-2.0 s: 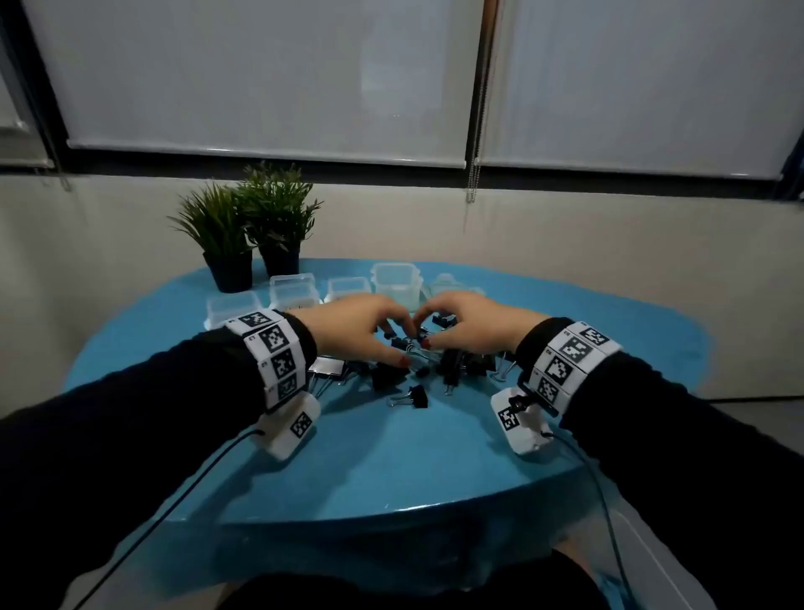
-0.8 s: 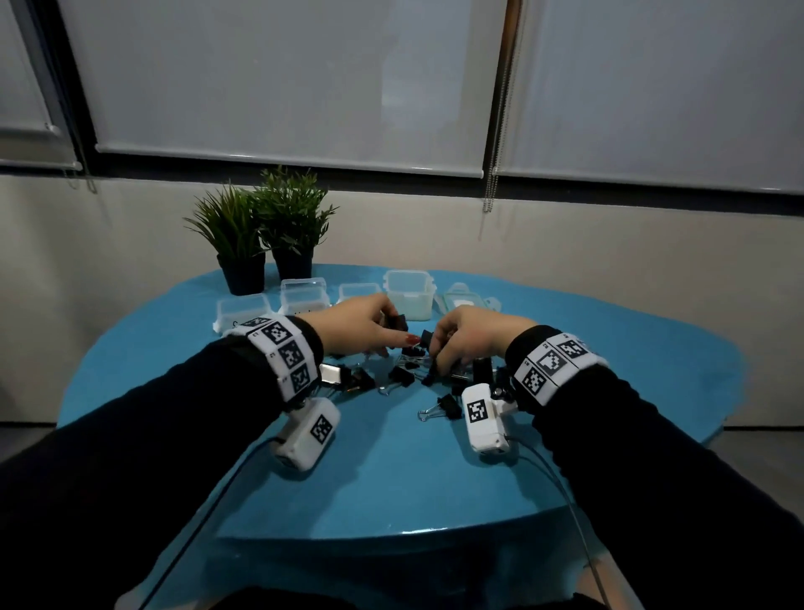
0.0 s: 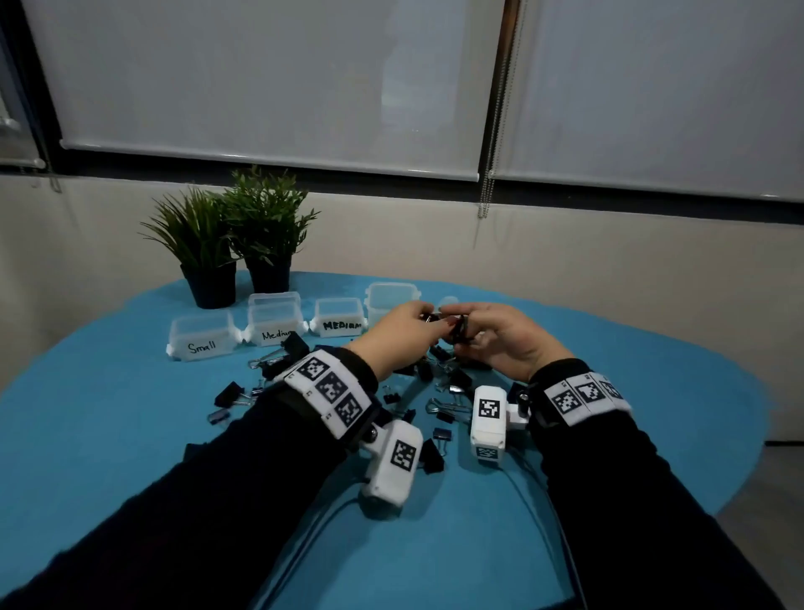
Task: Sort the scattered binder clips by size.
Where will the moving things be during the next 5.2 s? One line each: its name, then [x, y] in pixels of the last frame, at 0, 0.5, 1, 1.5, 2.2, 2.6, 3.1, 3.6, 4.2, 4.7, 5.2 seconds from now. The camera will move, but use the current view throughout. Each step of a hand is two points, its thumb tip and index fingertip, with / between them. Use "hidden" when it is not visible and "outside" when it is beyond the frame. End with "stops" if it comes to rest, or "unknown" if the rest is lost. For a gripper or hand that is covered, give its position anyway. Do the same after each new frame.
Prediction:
large black binder clip: [433, 317] [440, 311] [465, 321] [470, 321] [561, 358] [550, 355] [536, 351] [536, 351] [536, 351] hidden hidden
large black binder clip: [457, 331] [463, 333] [458, 356] [464, 358] [524, 367] [547, 371] [523, 376] stops
large black binder clip: hidden hidden hidden hidden [484, 424] [478, 409] [464, 377] [457, 367] [440, 372] [543, 348] [536, 351]
left hand: [454, 316]/[437, 308] [434, 334]/[436, 328] [446, 343]/[444, 349] [443, 337]/[445, 339] [474, 456]/[507, 400] [465, 423]/[467, 395] [455, 362]/[448, 368] [444, 340]/[441, 340] [443, 331]/[457, 334] [435, 365]/[420, 367] [455, 404]/[426, 369]
right hand: [461, 330]/[441, 313] [451, 319]/[441, 308] [429, 315]/[443, 323] [440, 324]/[459, 325] [551, 334]/[555, 335] [528, 341]/[549, 322] [540, 385]/[567, 384] [522, 371]/[524, 357] [437, 319]/[421, 338] [549, 328]/[554, 317] [525, 337]/[558, 327]

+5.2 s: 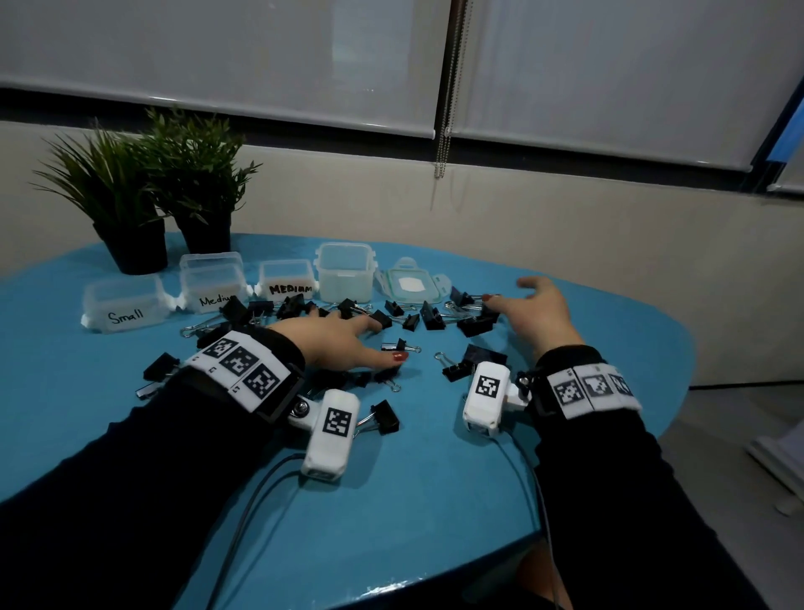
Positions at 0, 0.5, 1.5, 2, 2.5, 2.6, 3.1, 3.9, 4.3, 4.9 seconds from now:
large black binder clip: [485, 357] [474, 352] [508, 307] hidden hidden hidden hidden [518, 316] stops
medium black binder clip: hidden hidden [364, 316] [368, 292] [363, 282] [368, 290] [389, 305] [394, 306] hidden hidden
medium black binder clip: [456, 371] [456, 371] [456, 371] [456, 371] [437, 341] [433, 335] [415, 306] [394, 283] [407, 289] hidden
left hand: [410, 362]/[381, 330] [394, 424]/[427, 367] [378, 333]/[375, 328] [373, 302]/[378, 299] [372, 289]/[376, 288] [379, 295]/[384, 295] [386, 310]/[398, 313] [395, 321]/[374, 307] [404, 385]/[412, 363] [373, 371]/[372, 353]
right hand: [480, 294]/[511, 284] [464, 380]/[466, 352] [504, 303]/[505, 293] [443, 321]/[449, 307] [436, 374]/[436, 357] [432, 370]/[434, 356] [418, 302]/[410, 302] [401, 288]/[400, 281] [408, 291]/[416, 286] [439, 349]/[466, 333]

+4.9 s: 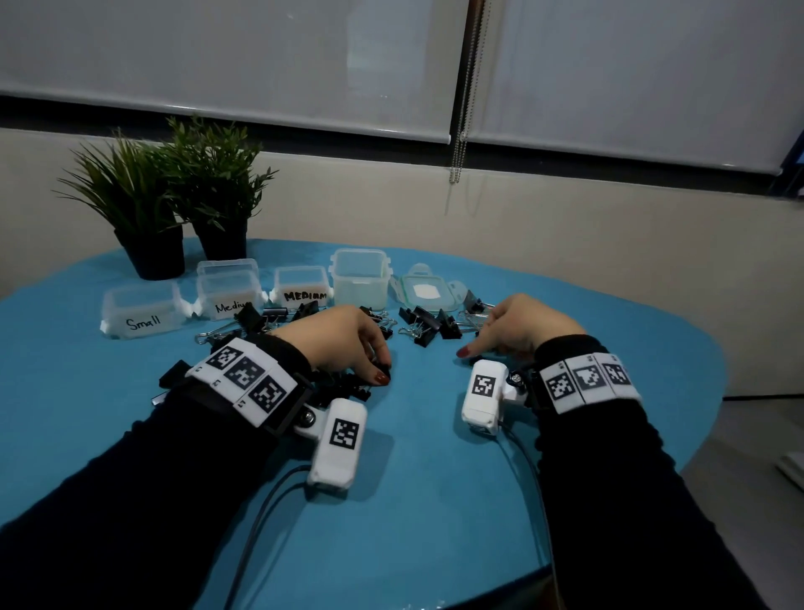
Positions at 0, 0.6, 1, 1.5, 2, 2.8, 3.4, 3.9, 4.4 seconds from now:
bunch of black binder clips: hidden [379, 328] [377, 327] [374, 333] [388, 319] [414, 293] [425, 280] [416, 285] [413, 300]
left hand: [388, 381]/[387, 362] [345, 377]/[342, 361] [337, 321]/[360, 309] [360, 347]/[373, 328] [349, 354]/[346, 340] [393, 277]/[380, 275] [407, 372]/[376, 326] [403, 375]/[363, 343] [391, 369]/[363, 327]
right hand: [456, 359]/[484, 342] [391, 380]/[393, 365] [378, 322]/[376, 306] [388, 347]/[377, 327] [358, 363]/[374, 348] [394, 301]/[389, 292] [422, 267]/[418, 282] [413, 270]/[411, 287] [409, 285]/[411, 298]

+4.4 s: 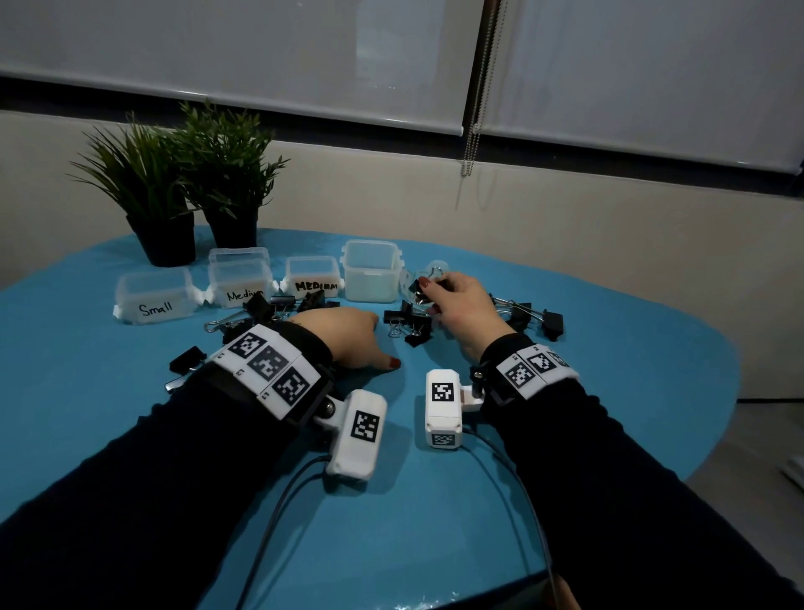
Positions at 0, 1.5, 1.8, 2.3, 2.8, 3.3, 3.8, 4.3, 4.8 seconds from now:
large black binder clip: hidden [258, 337] [259, 336] [258, 324] [237, 308] [246, 314] [262, 313] [279, 312] [298, 310]
left hand: [401, 361]/[373, 318] [261, 355]/[291, 321] [264, 353]/[277, 323] [269, 335]/[257, 312] [253, 288]/[247, 286] [264, 294]/[253, 285] [263, 293]/[253, 285] [273, 290]/[260, 283] [331, 293]/[315, 303]
right hand: [421, 277]/[423, 290] [330, 328]/[316, 304] [333, 328]/[330, 306] [321, 267]/[312, 272] [276, 312]/[302, 293] [280, 315]/[285, 305] [276, 321]/[281, 312] [278, 300]/[294, 301] [423, 282]/[429, 287]

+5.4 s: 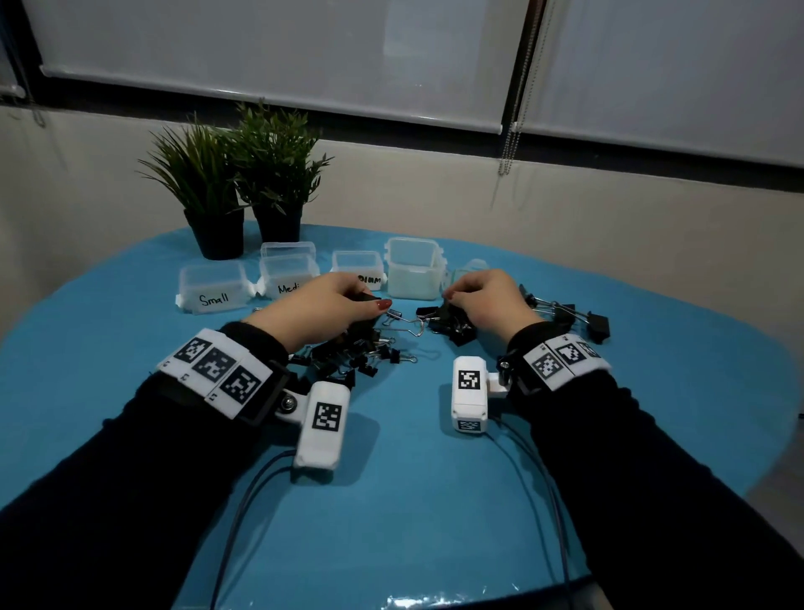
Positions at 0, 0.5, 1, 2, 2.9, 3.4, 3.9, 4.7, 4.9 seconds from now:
large black binder clip: [367, 314] [396, 297] [547, 291] [558, 298] stops
large black binder clip: hidden hidden [370, 312] [397, 304] [568, 287] [571, 299] [575, 312] stops
medium black binder clip: hidden hidden hidden hidden hidden hidden [353, 344] [367, 283] [397, 288]
left hand: [392, 298]/[373, 311] [414, 296]/[388, 292] [380, 322]/[387, 296] [383, 306]/[384, 278] [365, 301]/[376, 299] [391, 330]/[372, 319] [355, 351]/[355, 333] [366, 270]/[367, 276] [357, 269]/[358, 273]
right hand: [451, 297]/[443, 296] [420, 292]/[417, 302] [539, 295]/[555, 290] [405, 325]/[387, 290] [573, 294]/[578, 284] [570, 292]/[583, 274] [388, 320]/[376, 293] [380, 296]/[397, 283] [414, 292]/[420, 286]

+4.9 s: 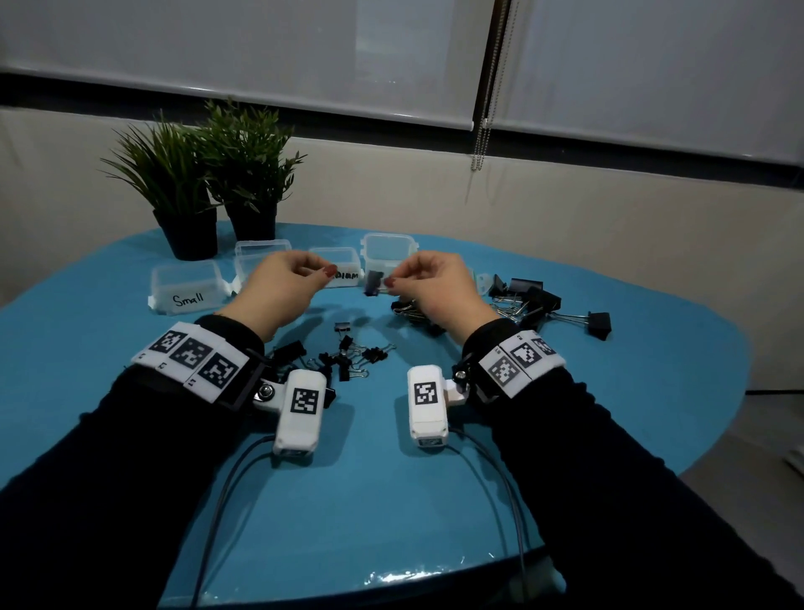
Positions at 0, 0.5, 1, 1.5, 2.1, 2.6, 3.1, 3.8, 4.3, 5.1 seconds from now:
medium black binder clip: [373, 283] [452, 303] [433, 304] [428, 306] hidden hidden hidden hidden hidden hidden
large black binder clip: hidden [288, 297] [336, 311] [349, 322] [389, 288] [437, 266] [548, 284] [531, 301] stops
left hand: [333, 266]/[334, 269] [298, 319]/[277, 295] [325, 332]/[329, 295] [337, 327]/[344, 312] [387, 302]/[379, 280] [398, 301]/[383, 270] [343, 301]/[367, 293] [319, 359]/[303, 320] [267, 376]/[284, 330] [325, 334]/[330, 328]
right hand: [390, 286]/[396, 280] [456, 293]/[450, 292] [439, 310]/[445, 299] [433, 312]/[440, 304] [434, 297]/[439, 293] [427, 268]/[433, 249] [559, 285]/[556, 281] [386, 291]/[396, 280] [360, 374]/[353, 336] [335, 331]/[337, 325]

